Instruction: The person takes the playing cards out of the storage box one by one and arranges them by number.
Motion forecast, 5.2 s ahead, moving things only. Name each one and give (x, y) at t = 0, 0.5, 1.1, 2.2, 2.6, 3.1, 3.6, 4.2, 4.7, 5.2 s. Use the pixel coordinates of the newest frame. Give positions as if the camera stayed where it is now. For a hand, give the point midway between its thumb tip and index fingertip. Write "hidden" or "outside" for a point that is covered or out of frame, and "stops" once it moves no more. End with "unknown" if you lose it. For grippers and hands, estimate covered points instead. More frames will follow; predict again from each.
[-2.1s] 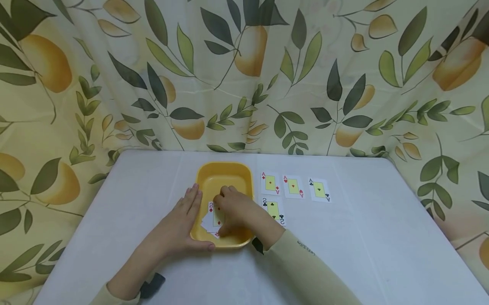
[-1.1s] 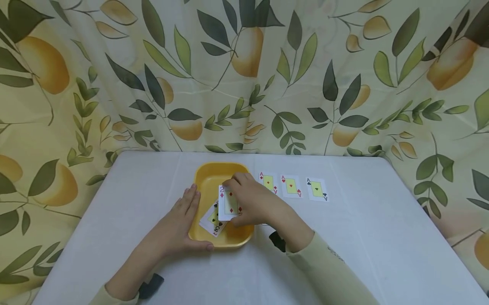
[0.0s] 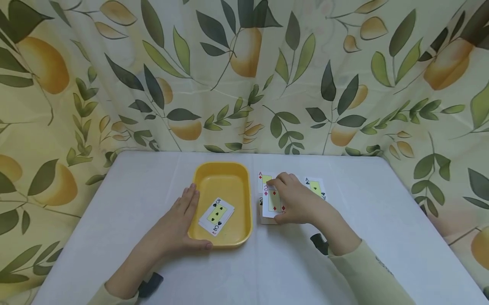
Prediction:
two of diamonds playing card: (274, 200) (289, 207) (294, 211) hidden hidden (295, 211) stops
right hand: (278, 201) (293, 208) (298, 210) (277, 201) (247, 207) (228, 213) (221, 221) (222, 213) (217, 215) (215, 217)

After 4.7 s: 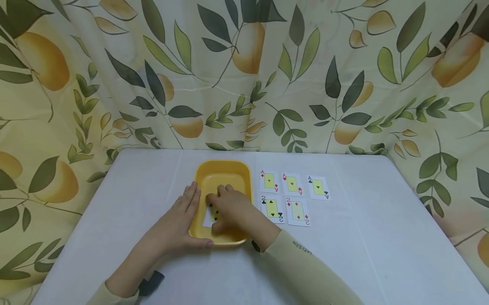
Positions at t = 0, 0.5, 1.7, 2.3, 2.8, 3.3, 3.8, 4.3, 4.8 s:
three of spades playing card: (215, 213) (216, 211) (239, 200) (267, 204) (277, 218) (275, 233) (277, 239) stops
right hand: (219, 214) (217, 216) (240, 204) (266, 206) (276, 221) (275, 237) (276, 243) (275, 241) (280, 231)

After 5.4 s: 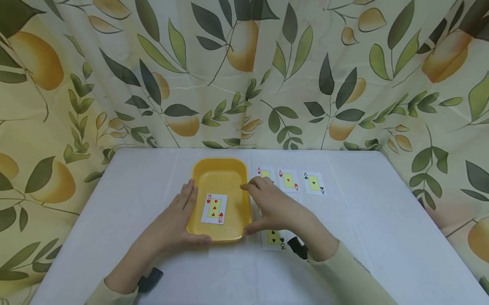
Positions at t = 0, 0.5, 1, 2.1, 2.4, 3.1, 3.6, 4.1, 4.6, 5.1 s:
three of hearts playing card: (214, 208) (214, 208) (212, 213) (215, 218) (214, 219) (215, 220) (215, 213) (221, 203) (248, 196) (274, 203)
right hand: (250, 209) (222, 212) (217, 213) (216, 221) (216, 219) (218, 221) (216, 218) (222, 202) (248, 198) (273, 204)

